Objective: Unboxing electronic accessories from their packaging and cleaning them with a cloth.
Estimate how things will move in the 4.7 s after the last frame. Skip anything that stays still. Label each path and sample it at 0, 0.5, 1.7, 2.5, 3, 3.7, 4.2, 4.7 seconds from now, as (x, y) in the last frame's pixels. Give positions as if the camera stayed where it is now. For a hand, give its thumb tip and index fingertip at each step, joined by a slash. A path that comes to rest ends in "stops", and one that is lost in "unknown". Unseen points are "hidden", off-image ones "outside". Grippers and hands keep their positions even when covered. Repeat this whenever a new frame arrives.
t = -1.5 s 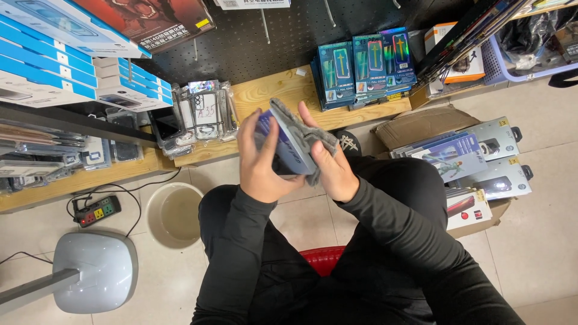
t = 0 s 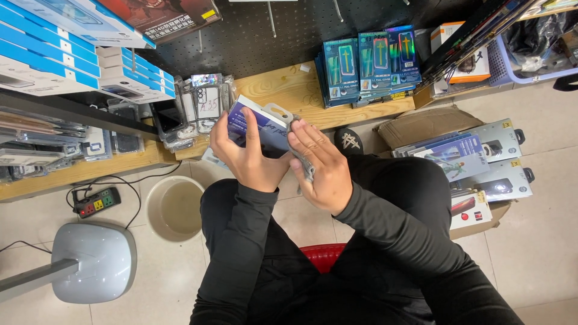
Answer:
purple and white accessory box: (263, 129) (255, 123) (286, 146) (297, 143) (301, 159) (292, 138) (289, 139) (278, 141)
gray cleaning cloth: (303, 155) (337, 114) (305, 125) (326, 106) (331, 122) (322, 123) (301, 117) (326, 171)
left hand: (293, 132)/(246, 107) (281, 132)/(230, 100) (297, 144)/(273, 111) (318, 165)/(286, 114) (317, 194)/(297, 123) (310, 157)/(279, 111) (314, 153)/(282, 118) (300, 140)/(253, 103)
right hand: (293, 160)/(290, 135) (380, 80)/(342, 77) (292, 140)/(286, 113) (348, 109)/(323, 107) (360, 114)/(347, 107) (319, 119)/(305, 111) (302, 129)/(300, 100) (336, 172)/(323, 154)

